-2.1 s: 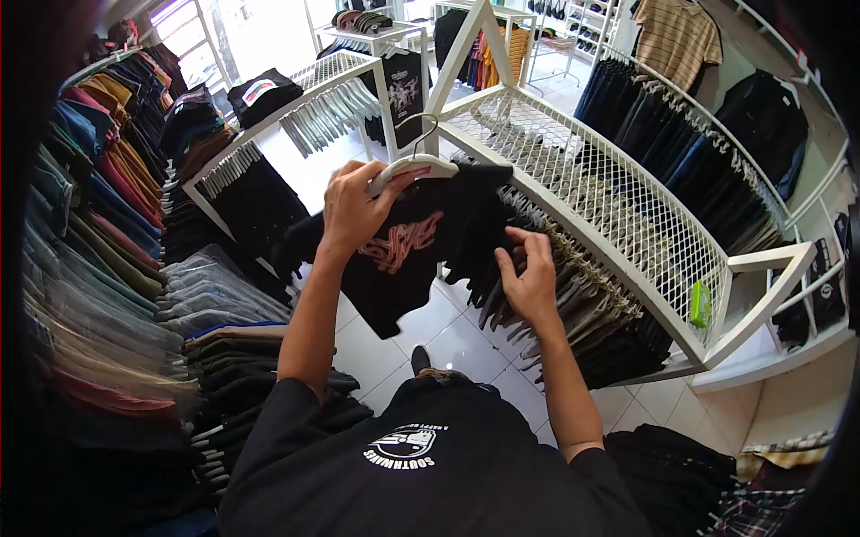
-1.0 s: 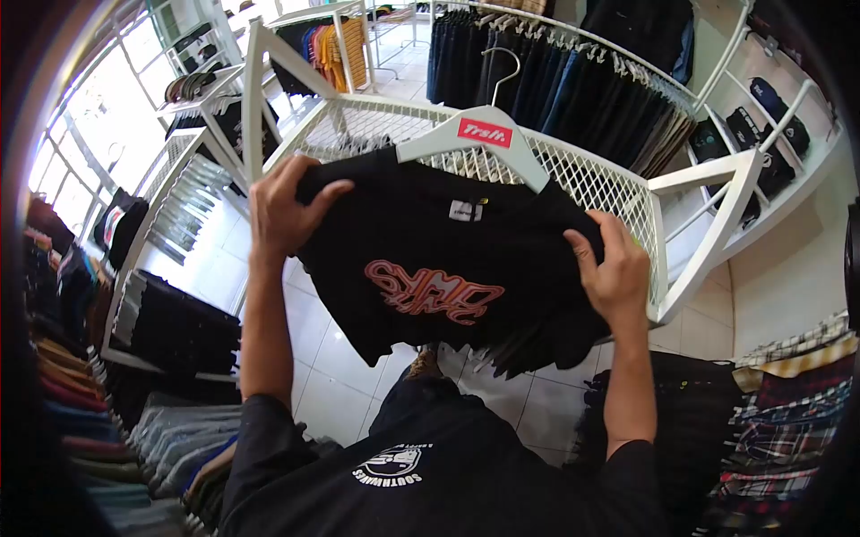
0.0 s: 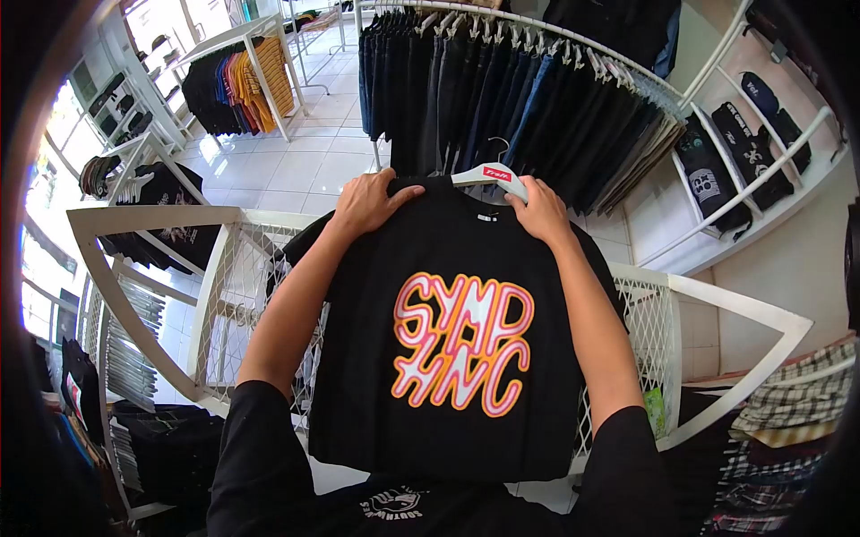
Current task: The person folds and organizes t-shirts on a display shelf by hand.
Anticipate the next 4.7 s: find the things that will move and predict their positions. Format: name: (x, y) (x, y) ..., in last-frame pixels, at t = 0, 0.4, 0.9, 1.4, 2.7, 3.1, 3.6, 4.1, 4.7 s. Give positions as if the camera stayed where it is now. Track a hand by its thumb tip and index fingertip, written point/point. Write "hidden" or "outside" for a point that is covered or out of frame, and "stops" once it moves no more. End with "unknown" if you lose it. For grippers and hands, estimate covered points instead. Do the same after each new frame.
black t-shirt with pink-orange lettering: (457, 336) (456, 336) (454, 333) (451, 335) (455, 368) (449, 374) (452, 385) (450, 410) (451, 392)
white hanger with red label: (494, 175) (484, 207) hidden hidden hidden hidden hidden hidden hidden
left hand: (420, 188)/(384, 192) (397, 177)/(387, 185) (394, 181)/(384, 192) (393, 179)/(385, 187) (412, 493)/(405, 489) (447, 523)/(440, 513) (440, 501)/(432, 490) (357, 499)/(358, 489) (325, 469)/(324, 460)
right hand: (507, 193)/(520, 185) (503, 224)/(502, 202) (533, 187)/(540, 178) (430, 198)/(442, 200) (531, 468)/(538, 469) (500, 490)/(512, 489) (551, 516)/(540, 504) outside/(526, 522) (502, 498)/(518, 486)

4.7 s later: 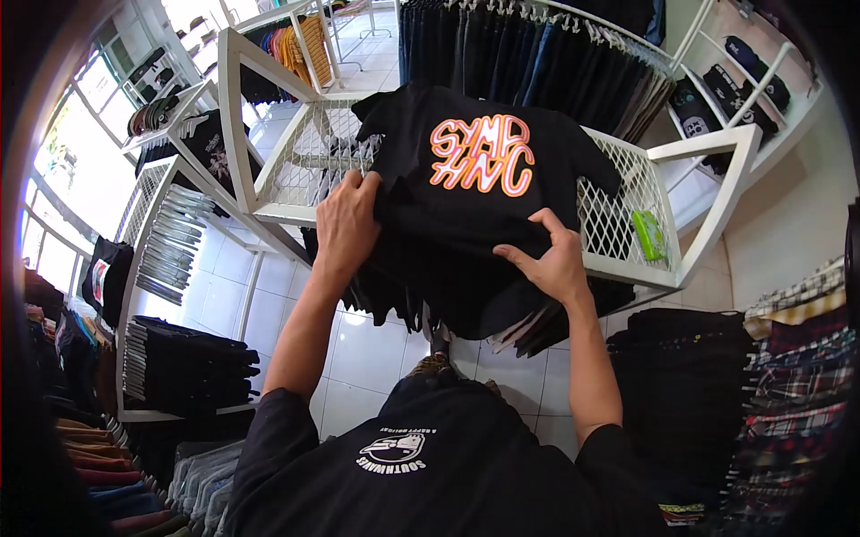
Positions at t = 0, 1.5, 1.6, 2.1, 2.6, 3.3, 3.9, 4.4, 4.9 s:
black t-shirt with pink-orange lettering: (473, 195) (483, 178) (478, 157) stops
white hanger with red label: hidden (482, 242) (481, 239) (406, 246) (243, 305) (155, 311) (148, 300) hidden hidden
left hand: (367, 209)/(373, 184) (390, 198)/(400, 181) (380, 217)/(373, 196) (405, 278)/(406, 272) (230, 312)/(239, 325) (164, 322)/(167, 317) (141, 314)/(155, 305) (169, 322)/(183, 317) (226, 282)/(242, 277)
right hand: (518, 235)/(530, 222) (502, 347)/(515, 339) (497, 343)/(504, 340) (402, 371)/(413, 342) (331, 271)/(326, 273) (169, 315)/(173, 310) (149, 301)/(154, 296) (180, 310)/(183, 305) (268, 257)/(269, 243)

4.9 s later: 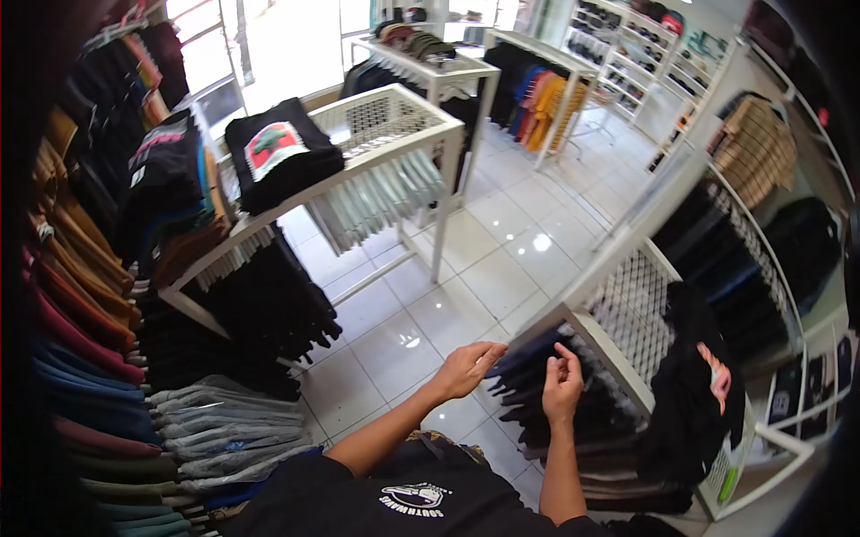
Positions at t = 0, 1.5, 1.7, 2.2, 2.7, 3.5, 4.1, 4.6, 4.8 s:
black t-shirt with pink-orange lettering: (696, 389) (694, 412) (677, 419) (674, 409) (677, 416) (658, 398) (662, 396) (682, 420) (671, 457)
left hand: (497, 348)/(501, 347) (627, 388)/(639, 388) (628, 384)/(620, 391) (640, 395)/(636, 391) (661, 398)/(655, 391) (697, 304)/(695, 296) (706, 297)/(703, 296) (752, 355)/(749, 347) (749, 438)/(748, 425)
right hand: (551, 359)/(558, 345) (705, 514)/(703, 506) (697, 513)/(694, 507) (700, 475)/(697, 478) (713, 473)/(712, 475) (732, 365)/(732, 364) (740, 366)/(741, 367) (781, 399)/(784, 392) (790, 421)/(791, 410)

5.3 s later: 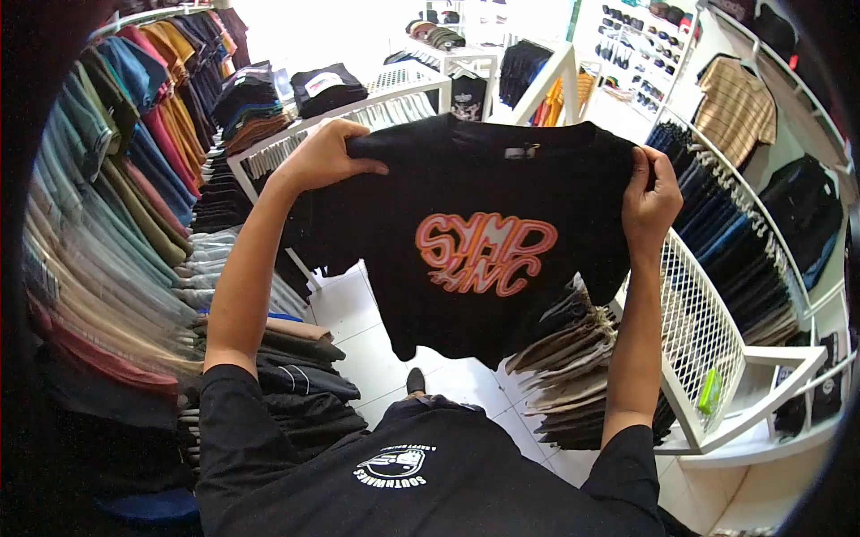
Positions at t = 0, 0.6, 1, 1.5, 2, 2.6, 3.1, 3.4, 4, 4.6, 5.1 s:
black t-shirt with pink-orange lettering: (481, 242) (498, 233) (479, 239) (483, 233) (567, 293) (602, 286) (561, 242) (535, 220) (500, 242) (501, 263) (578, 304)
left hand: (381, 169)/(374, 150) (384, 116)/(398, 105) (487, 119)/(523, 108) (460, 156)/(456, 103) (584, 219)/(591, 225) (671, 211)/(663, 212) (614, 105)/(611, 101) (539, 44)/(537, 44) (446, 62)/(452, 68) (401, 106)/(404, 108) (487, 98)/(493, 102)
right hand: (637, 152)/(639, 152) (638, 238)/(632, 245) (567, 245)/(596, 214) (529, 182)/(527, 170) (626, 246)/(628, 235) (606, 299)/(618, 291) (564, 339)/(574, 338) (581, 362)/(587, 361) (654, 334)/(650, 328) (668, 314)/(674, 304) (719, 391)/(727, 385)

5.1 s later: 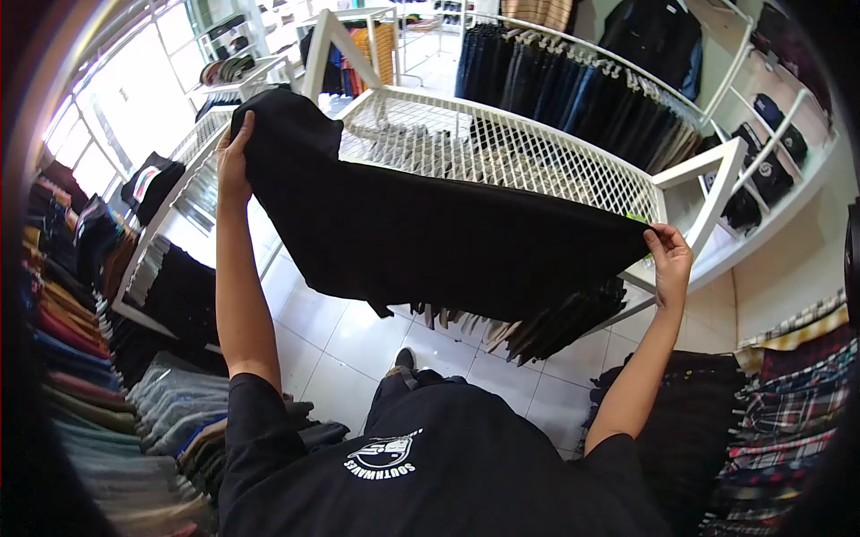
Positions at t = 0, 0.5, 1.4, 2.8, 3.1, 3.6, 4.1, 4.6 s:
black t-shirt with pink-orange lettering: (430, 242) (468, 123) (493, 166) (441, 163) (451, 158) (444, 147) stops
left hand: (251, 113)/(259, 111) (299, 21)/(294, 22) (443, 61)/(437, 66) (376, 106)/(380, 100) (391, 95)/(392, 90) (391, 100)/(393, 95) (391, 105)/(386, 109) (405, 127)/(398, 107)
right hand: (644, 233)/(649, 224) (703, 198)/(702, 199) (611, 137)/(616, 143) (410, 129)/(433, 114) (416, 156)/(421, 130) (427, 140)/(425, 130) (444, 95)/(451, 95) (418, 134)/(437, 118)

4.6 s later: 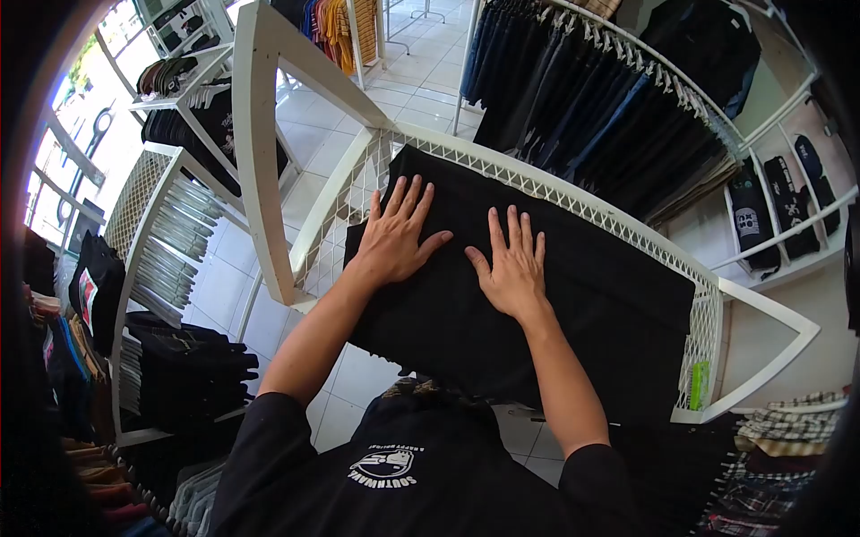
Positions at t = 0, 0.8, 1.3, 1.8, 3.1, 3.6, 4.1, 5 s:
black t-shirt with pink-orange lettering: (517, 289) (520, 334) (504, 336) (488, 325) (507, 322) (504, 325) (512, 322) (534, 326)
left hand: (444, 233)/(427, 185) (362, 318)/(337, 310) (363, 310)/(356, 303) (367, 314)/(358, 314) (361, 310)/(355, 312) (358, 308)/(356, 313) (348, 311)/(353, 325) (422, 420)/(419, 397)
right hand: (469, 250)/(494, 210) (481, 389)/(488, 367) (381, 284)/(375, 266) (352, 229)/(370, 226) (393, 241)/(365, 236) (397, 247)/(374, 238) (404, 183)/(400, 170) (591, 418)/(612, 402)

